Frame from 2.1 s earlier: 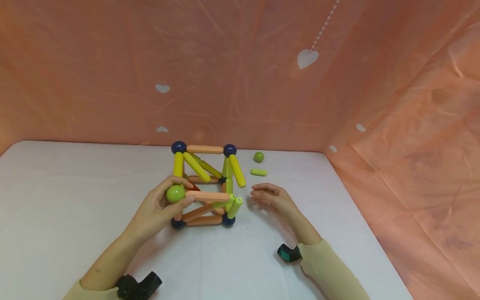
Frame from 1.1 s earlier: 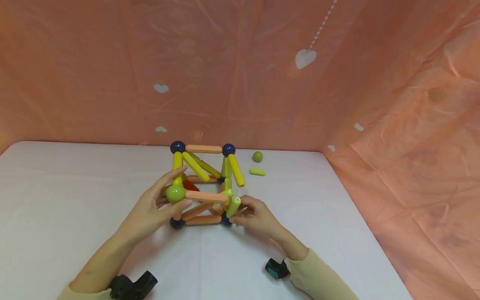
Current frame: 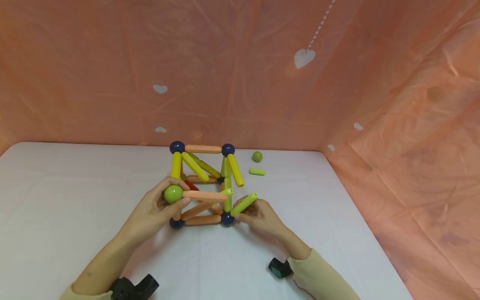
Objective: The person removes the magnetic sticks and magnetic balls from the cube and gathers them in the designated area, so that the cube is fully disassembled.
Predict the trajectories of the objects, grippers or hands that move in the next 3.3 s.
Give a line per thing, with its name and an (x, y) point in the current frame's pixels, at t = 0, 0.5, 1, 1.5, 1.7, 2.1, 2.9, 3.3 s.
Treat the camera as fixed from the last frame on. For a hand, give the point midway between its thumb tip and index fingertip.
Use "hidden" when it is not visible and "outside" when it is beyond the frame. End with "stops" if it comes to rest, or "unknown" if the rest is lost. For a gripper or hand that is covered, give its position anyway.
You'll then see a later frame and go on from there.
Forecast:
long light green magnetic stick: (244, 204) (260, 191) (278, 175) stops
right hand: (231, 213) (247, 199) (271, 186) (279, 180) (279, 181) (276, 174) (246, 186) (232, 190)

